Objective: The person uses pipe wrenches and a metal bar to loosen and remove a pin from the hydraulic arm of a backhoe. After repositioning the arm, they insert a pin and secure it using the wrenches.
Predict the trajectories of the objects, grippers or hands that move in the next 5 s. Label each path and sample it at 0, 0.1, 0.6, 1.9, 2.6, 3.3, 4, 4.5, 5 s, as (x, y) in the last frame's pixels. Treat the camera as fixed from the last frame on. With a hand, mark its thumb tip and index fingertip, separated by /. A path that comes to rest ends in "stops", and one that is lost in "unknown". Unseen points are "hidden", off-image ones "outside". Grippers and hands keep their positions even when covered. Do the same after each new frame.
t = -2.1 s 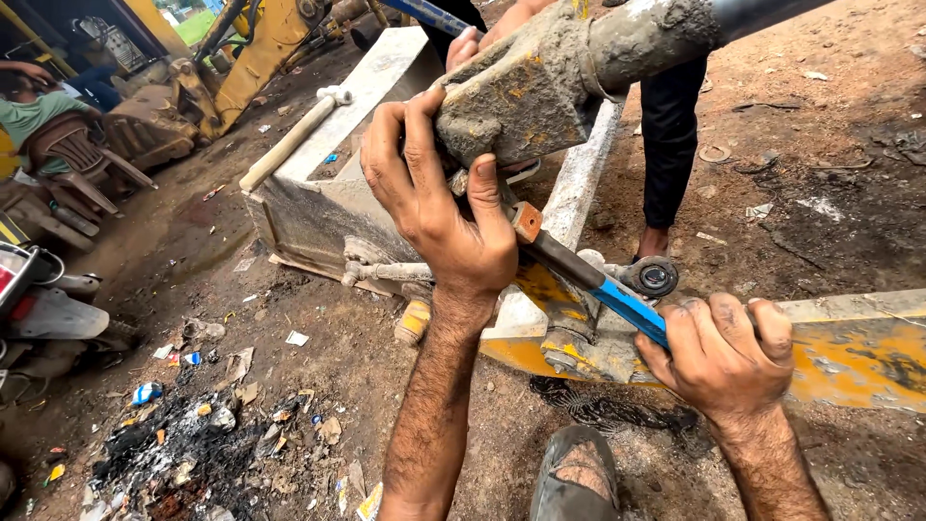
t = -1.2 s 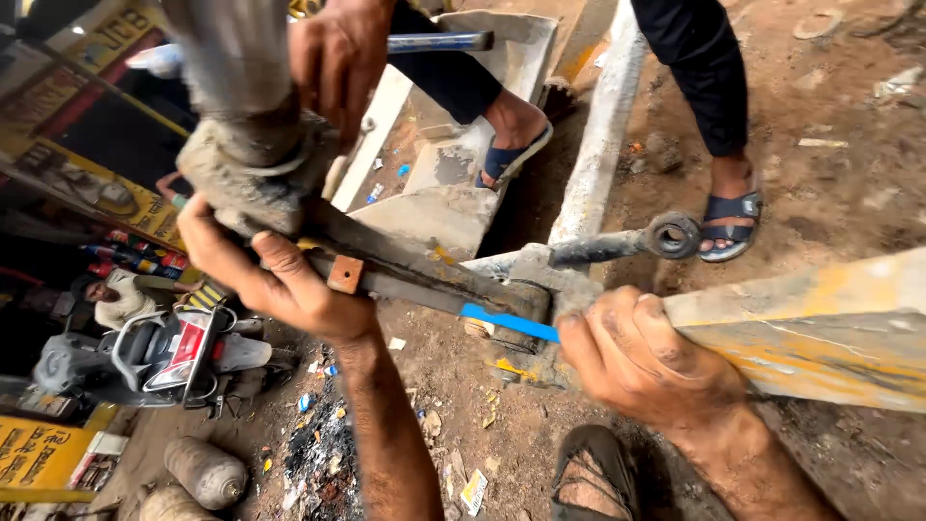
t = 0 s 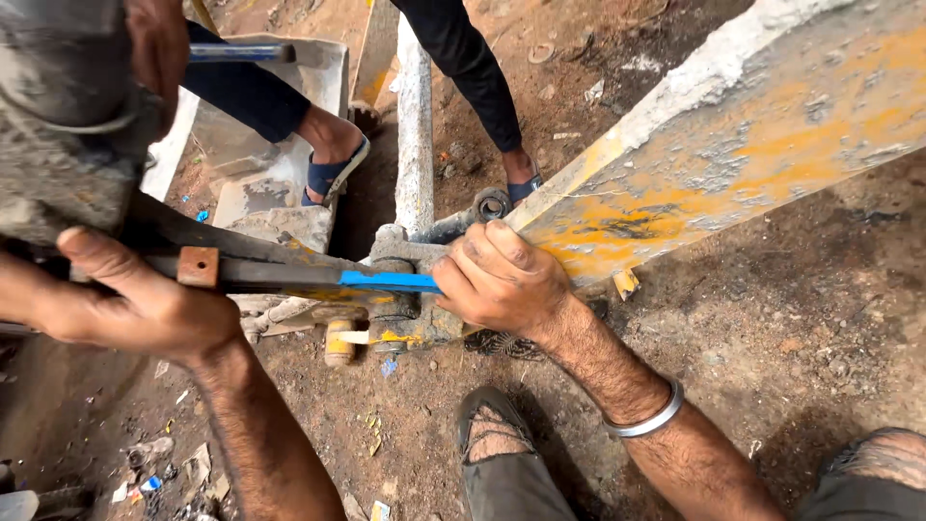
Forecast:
blue-handled pipe wrench: (330, 276) (328, 284) (376, 243) stops
left hand: (68, 254)/outside (60, 264)/outside (63, 227)/outside (54, 240)/outside (52, 236)/outside (53, 236)/outside (55, 236)/outside (52, 235)/outside (43, 234)/outside

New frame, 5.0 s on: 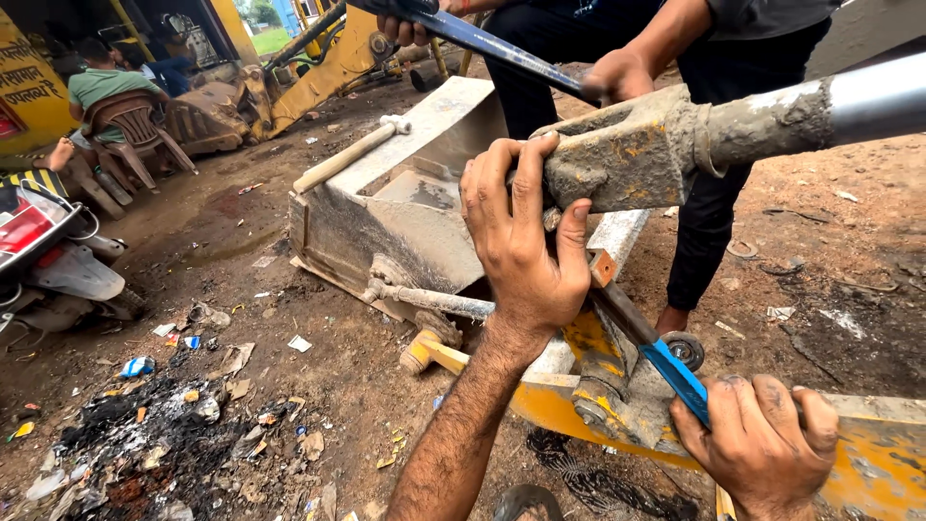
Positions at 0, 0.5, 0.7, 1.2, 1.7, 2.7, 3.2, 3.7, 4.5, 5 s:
left hand: (586, 199)/(542, 137) (584, 202)/(543, 140) (584, 203)/(544, 139) (585, 201)/(542, 146) (586, 202)/(545, 148) (588, 203)/(547, 151) (587, 202)/(546, 151) (587, 203)/(545, 151) (598, 204)/(552, 155) (598, 205)/(553, 154)

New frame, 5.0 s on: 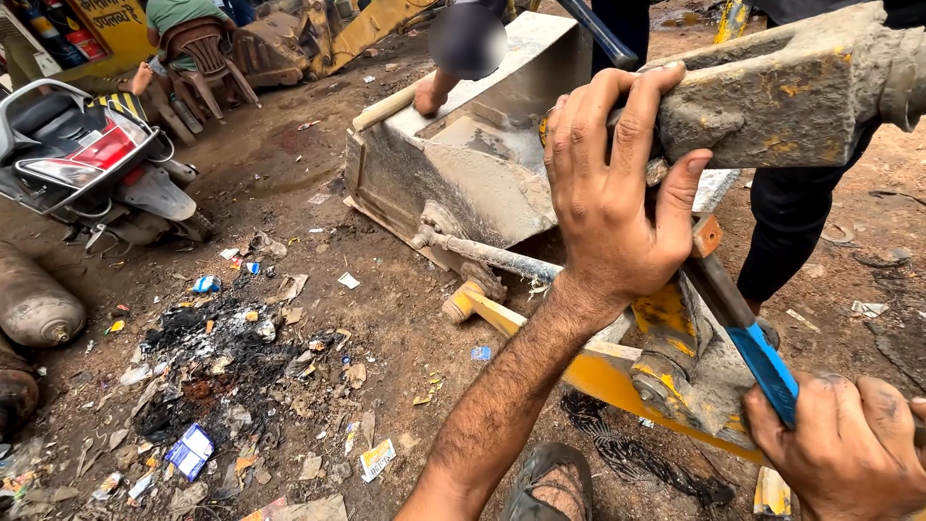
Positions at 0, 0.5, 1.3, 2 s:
right hand: (763, 385)/(811, 397) (761, 385)/(816, 404) (762, 386)/(824, 414) (766, 383)/(823, 400)

